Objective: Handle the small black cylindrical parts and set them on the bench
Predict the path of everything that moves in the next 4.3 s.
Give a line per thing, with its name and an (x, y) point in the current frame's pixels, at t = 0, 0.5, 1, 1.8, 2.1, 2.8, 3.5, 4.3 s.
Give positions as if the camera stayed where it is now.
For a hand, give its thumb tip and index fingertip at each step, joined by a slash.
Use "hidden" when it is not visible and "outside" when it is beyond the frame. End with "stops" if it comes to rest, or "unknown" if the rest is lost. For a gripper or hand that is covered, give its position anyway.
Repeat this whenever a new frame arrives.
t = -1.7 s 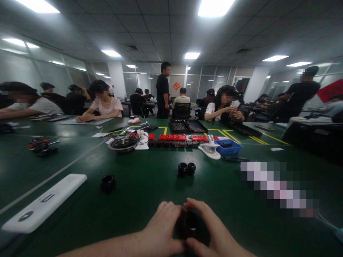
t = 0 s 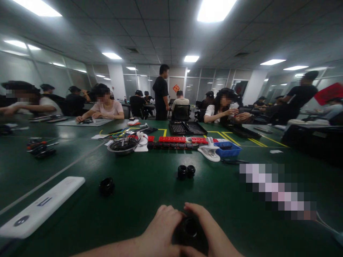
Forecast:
left hand: outside/(187, 228) (189, 254)/(187, 227) (188, 254)/(187, 228) (188, 252)/(186, 229) (190, 253)/(187, 227) (189, 253)/(187, 230) (189, 250)/(186, 229) (191, 253)/(186, 230)
right hand: (190, 249)/(185, 206) (193, 245)/(186, 209) (194, 244)/(187, 209) (188, 244)/(185, 210) (193, 247)/(185, 209) (188, 245)/(185, 206) (193, 243)/(185, 205) (194, 244)/(188, 204)

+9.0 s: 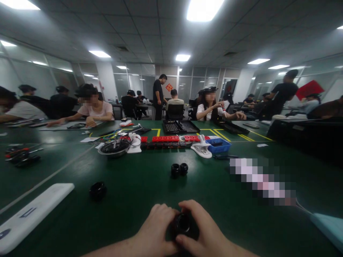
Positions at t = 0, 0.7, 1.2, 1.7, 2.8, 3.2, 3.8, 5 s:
right hand: (183, 240)/(178, 207) (189, 238)/(178, 207) (186, 234)/(180, 201) (185, 241)/(178, 200) (184, 240)/(177, 205) (183, 245)/(178, 203) (183, 241)/(179, 204) (187, 235)/(180, 203)

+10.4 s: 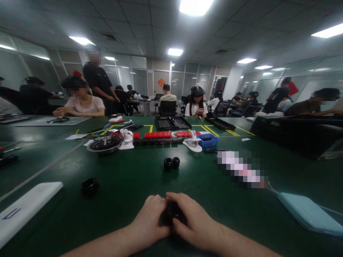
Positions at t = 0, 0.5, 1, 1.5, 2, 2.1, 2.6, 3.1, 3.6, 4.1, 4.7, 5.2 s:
right hand: (178, 223)/(167, 196) (180, 222)/(171, 192) (179, 223)/(172, 192) (179, 222)/(173, 190) (179, 224)/(172, 189) (180, 226)/(172, 188) (180, 226)/(171, 189) (177, 228)/(170, 191) (180, 228)/(170, 192) (179, 227)/(169, 194) (177, 230)/(169, 193) (179, 226)/(171, 192)

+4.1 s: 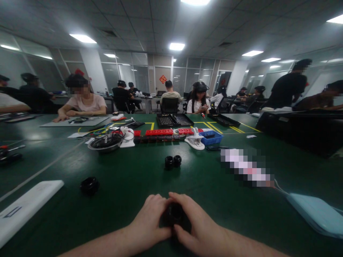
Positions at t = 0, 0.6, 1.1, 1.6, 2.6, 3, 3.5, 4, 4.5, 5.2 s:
black cylindrical cap nut: (175, 211) (175, 212) (176, 211) (185, 198) (181, 196) (182, 197) (179, 256) (95, 182) (100, 185) (104, 185)
black cylindrical threaded body: (167, 217) (167, 217) (168, 217) (171, 215) (108, 191) stops
left hand: (172, 230)/(174, 212) (175, 231)/(175, 210) (175, 230)/(175, 211) (175, 229)/(175, 212) (103, 202)/(113, 185) (127, 201)/(132, 175) outside (96, 183)/(104, 174) (110, 193)/(109, 178) (110, 194)/(114, 178)
right hand: (179, 229)/(169, 194) (178, 232)/(169, 194) (179, 228)/(172, 193) (184, 207)/(181, 189) (182, 202)/(181, 184) (184, 204)/(181, 190) outside/(167, 253) (181, 220)/(173, 197) (183, 207)/(177, 188) (182, 206)/(177, 185)

